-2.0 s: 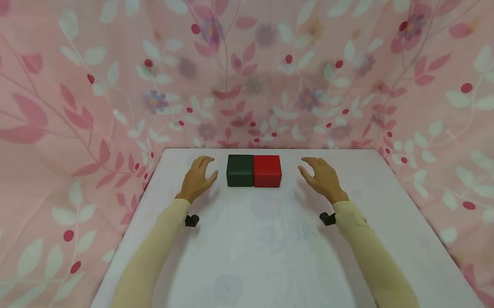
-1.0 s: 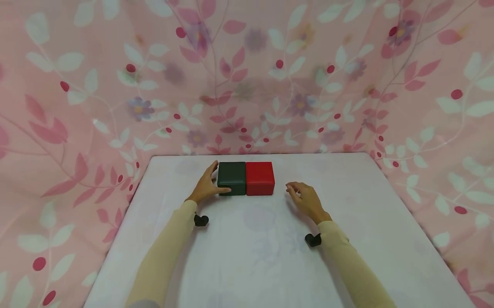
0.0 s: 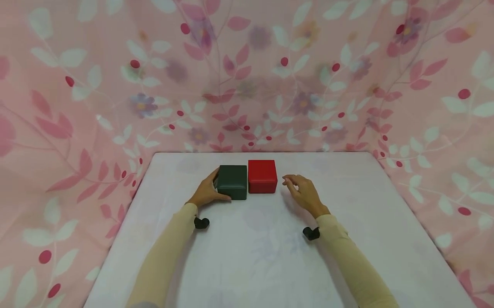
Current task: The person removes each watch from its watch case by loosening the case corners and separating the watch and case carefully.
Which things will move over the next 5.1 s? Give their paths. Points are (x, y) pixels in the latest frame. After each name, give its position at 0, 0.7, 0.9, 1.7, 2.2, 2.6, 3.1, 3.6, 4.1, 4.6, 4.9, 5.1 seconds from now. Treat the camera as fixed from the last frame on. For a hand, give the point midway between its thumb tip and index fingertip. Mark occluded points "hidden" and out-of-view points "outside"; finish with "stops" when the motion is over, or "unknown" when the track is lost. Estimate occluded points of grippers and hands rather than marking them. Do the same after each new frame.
dark green watch case: (232, 182) (227, 196) (226, 198) (227, 197) (226, 198) (226, 197) (226, 196) (227, 196) (226, 196) (226, 195) (227, 191) (227, 190)
left hand: (224, 183) (219, 197) stops
right hand: (283, 180) (251, 190) (240, 193) (233, 197) (233, 196) (232, 195) (230, 192) (230, 189) (230, 184) (229, 178) (230, 170) (231, 164)

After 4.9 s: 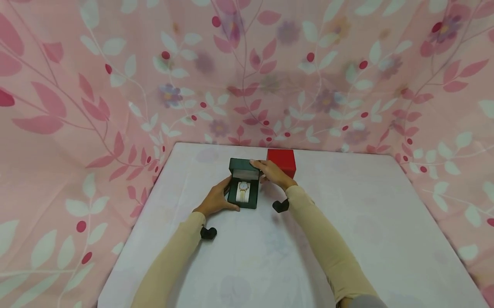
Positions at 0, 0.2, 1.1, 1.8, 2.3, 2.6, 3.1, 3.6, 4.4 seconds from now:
right hand: (249, 163) (250, 158) (253, 155) (260, 164) (261, 173) (262, 174) (265, 175) (262, 177) (250, 197)

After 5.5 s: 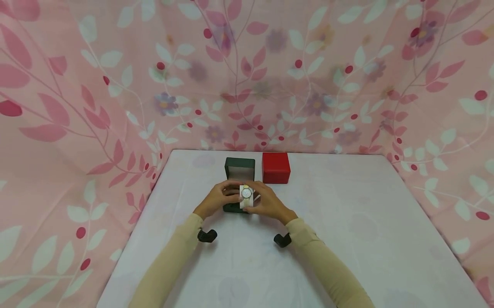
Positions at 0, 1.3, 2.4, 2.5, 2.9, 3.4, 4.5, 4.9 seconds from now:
gold and silver watch with white dial: (246, 194) (254, 194) (258, 196) stops
left hand: (241, 192) (247, 198) (235, 198) stops
right hand: (241, 196) (248, 199) (254, 198) (255, 198) (256, 196) (253, 197) (256, 196) (258, 192)

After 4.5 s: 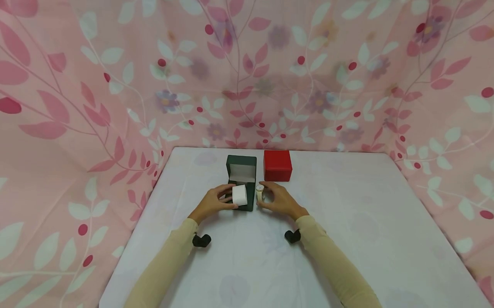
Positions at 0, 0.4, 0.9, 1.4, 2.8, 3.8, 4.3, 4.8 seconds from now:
left hand: (234, 197) (234, 197) (235, 197) (235, 196) (236, 192) (237, 194) (237, 195) (248, 191)
right hand: (257, 194) (260, 191) (260, 188) (259, 186) (263, 185) (265, 185) (268, 185) (276, 184)

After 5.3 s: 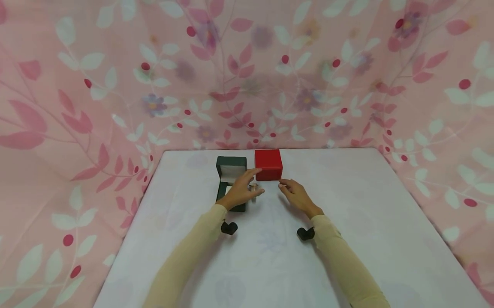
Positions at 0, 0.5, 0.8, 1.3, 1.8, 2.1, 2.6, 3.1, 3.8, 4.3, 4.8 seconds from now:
red watch case: (269, 164) (269, 164) (269, 165) (270, 164) (276, 168) (280, 171) (283, 181) (284, 185) stops
left hand: (262, 181) (262, 167) (263, 169) (266, 168) (270, 174) (276, 178) (276, 187) (277, 195) (277, 189) stops
right hand: (278, 184) (281, 183) (282, 171) (277, 168) (282, 173) (287, 178) (290, 190) (293, 196) (292, 180) (287, 180) (287, 181)

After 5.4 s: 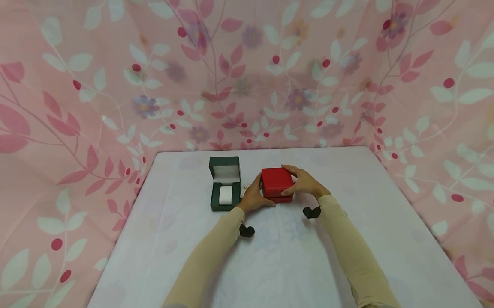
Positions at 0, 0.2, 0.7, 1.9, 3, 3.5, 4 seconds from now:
right hand: (280, 179) (280, 178) (280, 175) (281, 160) (285, 163) (289, 165) (289, 166)

